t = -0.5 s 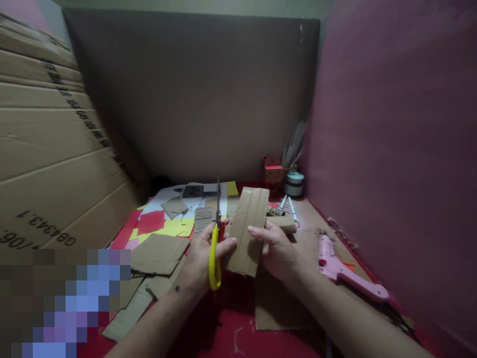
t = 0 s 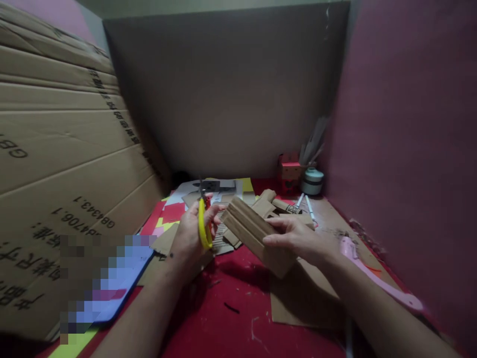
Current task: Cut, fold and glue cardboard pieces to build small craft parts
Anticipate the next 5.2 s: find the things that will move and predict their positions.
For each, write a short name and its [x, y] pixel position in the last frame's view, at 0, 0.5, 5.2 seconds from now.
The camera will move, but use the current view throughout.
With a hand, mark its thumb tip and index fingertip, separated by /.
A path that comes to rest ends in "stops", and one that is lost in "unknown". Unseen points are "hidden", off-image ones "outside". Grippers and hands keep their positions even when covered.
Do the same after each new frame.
yellow-handled scissors: [203, 207] [203, 210] [241, 239]
creased rectangular cardboard piece: [259, 237] [254, 202] [282, 207]
left hand: [222, 207]/[217, 198] [225, 212]/[215, 201] [240, 249]/[245, 237]
right hand: [265, 243]/[254, 231] [282, 209]/[271, 205] [271, 219]/[271, 209]

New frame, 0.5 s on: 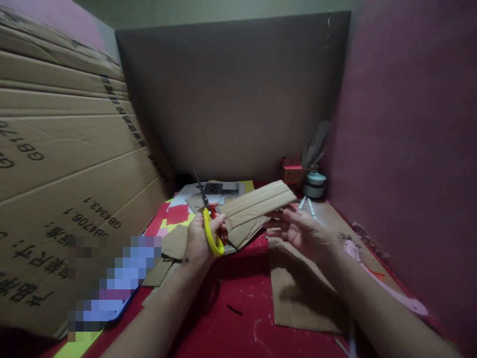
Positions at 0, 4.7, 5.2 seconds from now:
yellow-handled scissors: [207, 212] [244, 241] [245, 241]
creased rectangular cardboard piece: [257, 204] [284, 210] [283, 210]
left hand: [228, 214]/[218, 203] [243, 251]/[248, 239] [244, 255]/[250, 240]
right hand: [285, 211]/[274, 207] [274, 221]/[274, 211] [272, 224]/[270, 214]

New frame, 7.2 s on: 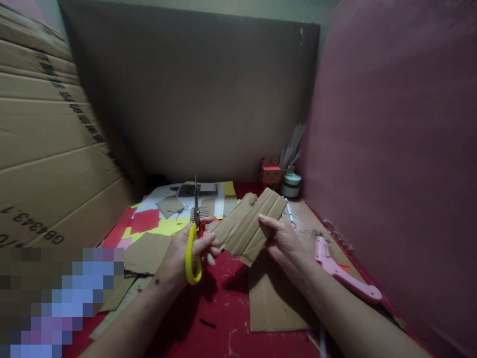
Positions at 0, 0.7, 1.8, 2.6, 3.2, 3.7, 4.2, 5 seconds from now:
yellow-handled scissors: [196, 225] [198, 226] [199, 228] [198, 227] [218, 241] [217, 238] [219, 243] [222, 251]
creased rectangular cardboard piece: [255, 227] [254, 228] [254, 228] [255, 230] [252, 231] [252, 229] [263, 217] [261, 221]
left hand: [218, 233]/[210, 219] [218, 230]/[211, 223] [224, 238]/[214, 221] [222, 248]/[216, 221] [233, 253]/[228, 231] [234, 244]/[229, 236] unknown
right hand: [260, 217]/[261, 208] [259, 219]/[260, 210] [258, 219]/[259, 211] [258, 221]/[257, 212] [254, 222]/[253, 214] [250, 229]/[247, 214] [259, 219]/[261, 205] [255, 222]/[256, 207]

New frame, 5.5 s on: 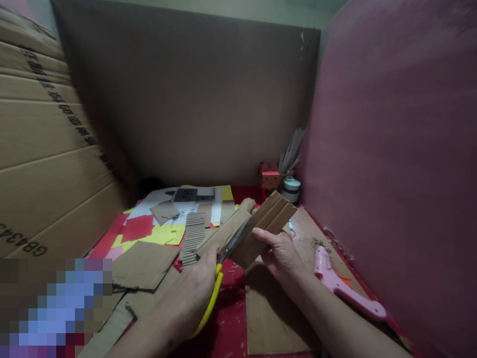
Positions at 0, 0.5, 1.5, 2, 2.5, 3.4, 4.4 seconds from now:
yellow-handled scissors: [220, 266] [221, 264] [220, 265] [220, 264] [219, 258] [217, 247] [207, 244]
creased rectangular cardboard piece: [262, 231] [261, 232] [260, 232] [260, 232] [257, 232] [256, 243] [252, 227]
right hand: [255, 231]/[257, 213] [253, 233]/[255, 215] [252, 234]/[254, 220] [252, 234]/[253, 221] [254, 233]/[255, 219] [269, 217]/[272, 209] [249, 232]/[241, 234]

